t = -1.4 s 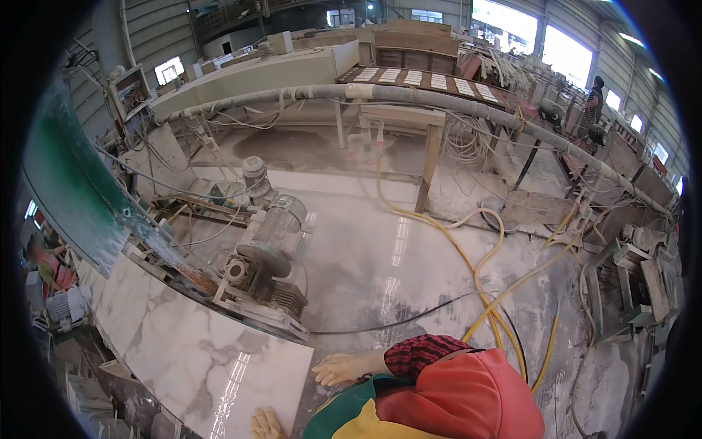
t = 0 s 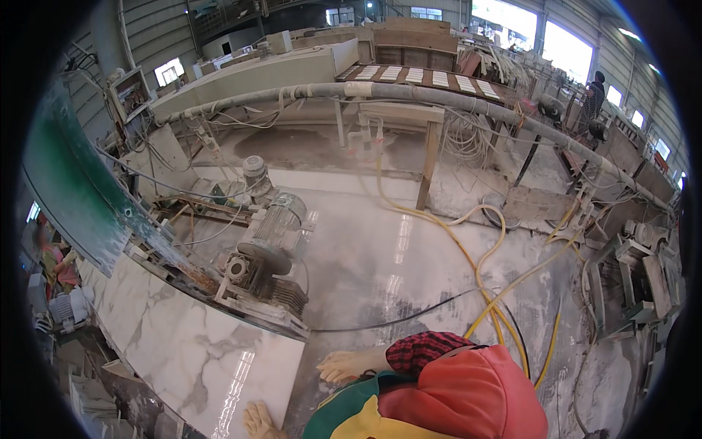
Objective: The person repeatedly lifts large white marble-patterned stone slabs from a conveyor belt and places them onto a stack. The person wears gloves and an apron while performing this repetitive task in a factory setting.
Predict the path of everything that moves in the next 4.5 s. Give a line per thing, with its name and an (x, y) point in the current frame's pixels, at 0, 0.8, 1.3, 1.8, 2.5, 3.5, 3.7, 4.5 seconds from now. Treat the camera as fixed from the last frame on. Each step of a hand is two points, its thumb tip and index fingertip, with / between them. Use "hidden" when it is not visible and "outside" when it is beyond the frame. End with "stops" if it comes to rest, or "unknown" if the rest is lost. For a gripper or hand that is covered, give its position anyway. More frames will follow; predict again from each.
white marble-patterned slab: (212, 364) (207, 365) (206, 363) (205, 362) (203, 362) (207, 392) stops
left hand: (280, 424)/(259, 404) (278, 422)/(252, 402) (277, 422)/(248, 402) (276, 422)/(246, 400) (273, 432)/(243, 409) outside outside (528, 424)/(536, 436)
right hand: (325, 374)/(329, 378) (323, 370)/(330, 373) (331, 377)/(336, 379) (332, 382)/(335, 378) (336, 383)/(341, 379) (328, 406)/(320, 412) (331, 408)/(329, 416) (384, 432)/(385, 430)

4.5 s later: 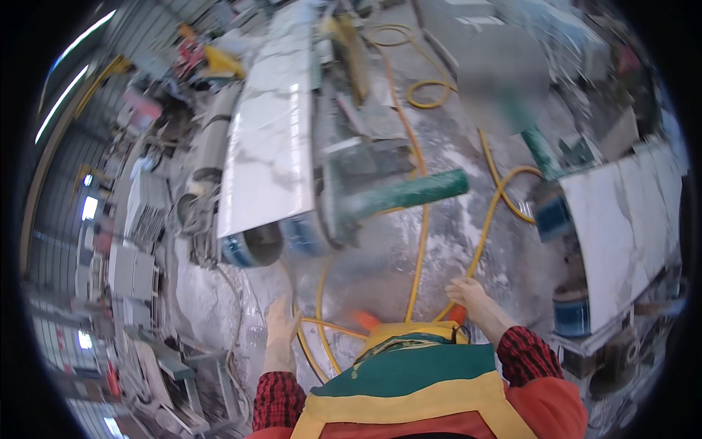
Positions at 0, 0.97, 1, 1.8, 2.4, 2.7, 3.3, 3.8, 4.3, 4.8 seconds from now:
white marble-patterned slab: (267, 181) (257, 193) (259, 193) (266, 185) (258, 186) (252, 190) (257, 190) (267, 197) stops
left hand: (299, 314)/(284, 298) (244, 279)/(234, 265) (242, 274)/(233, 260) (241, 227)/(235, 212) (243, 219)/(237, 209) (242, 225)/(236, 214) (246, 221)/(240, 209) (248, 213)/(245, 204) (243, 211)/(237, 201) (240, 213)/(234, 203)
right hand: (451, 280)/(449, 281) (299, 189)/(304, 165) (298, 185)/(304, 162) (299, 129)/(308, 114) (310, 191)/(320, 172) (310, 217)/(320, 194) (306, 227)/(313, 206) (313, 182)/(318, 165) (321, 149)/(328, 135) (325, 157)/(332, 142)

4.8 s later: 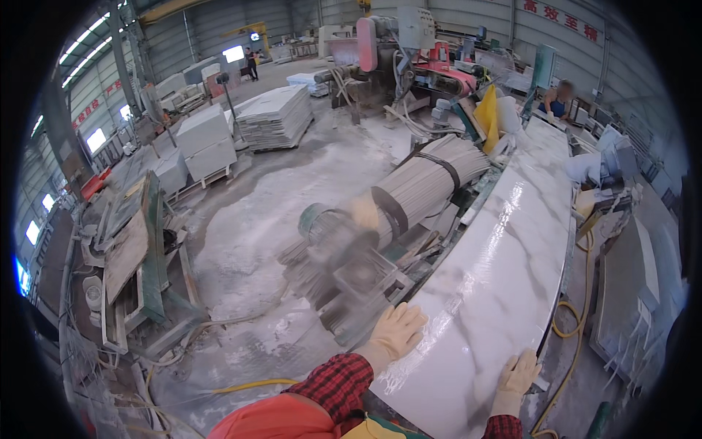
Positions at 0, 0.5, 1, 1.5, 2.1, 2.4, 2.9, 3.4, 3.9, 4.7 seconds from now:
white marble-patterned slab: (463, 357) (456, 363) (453, 371) (453, 372) (456, 372) (448, 376) (444, 380) (444, 379) (438, 376) (445, 384)
left hand: (420, 335)/(425, 319) (418, 336)/(423, 321) (418, 337)/(421, 324) (416, 339)/(419, 326) (376, 373)/(383, 358) (353, 387)/(362, 372) (373, 368)/(385, 355) (401, 346)/(410, 334) (416, 328)/(428, 313) (477, 305)/(470, 306)
right hand: (515, 360)/(529, 352) (478, 417)/(496, 408) outside/(475, 436) outside outside outside/(468, 438) outside outside outside (406, 437)/(399, 431)

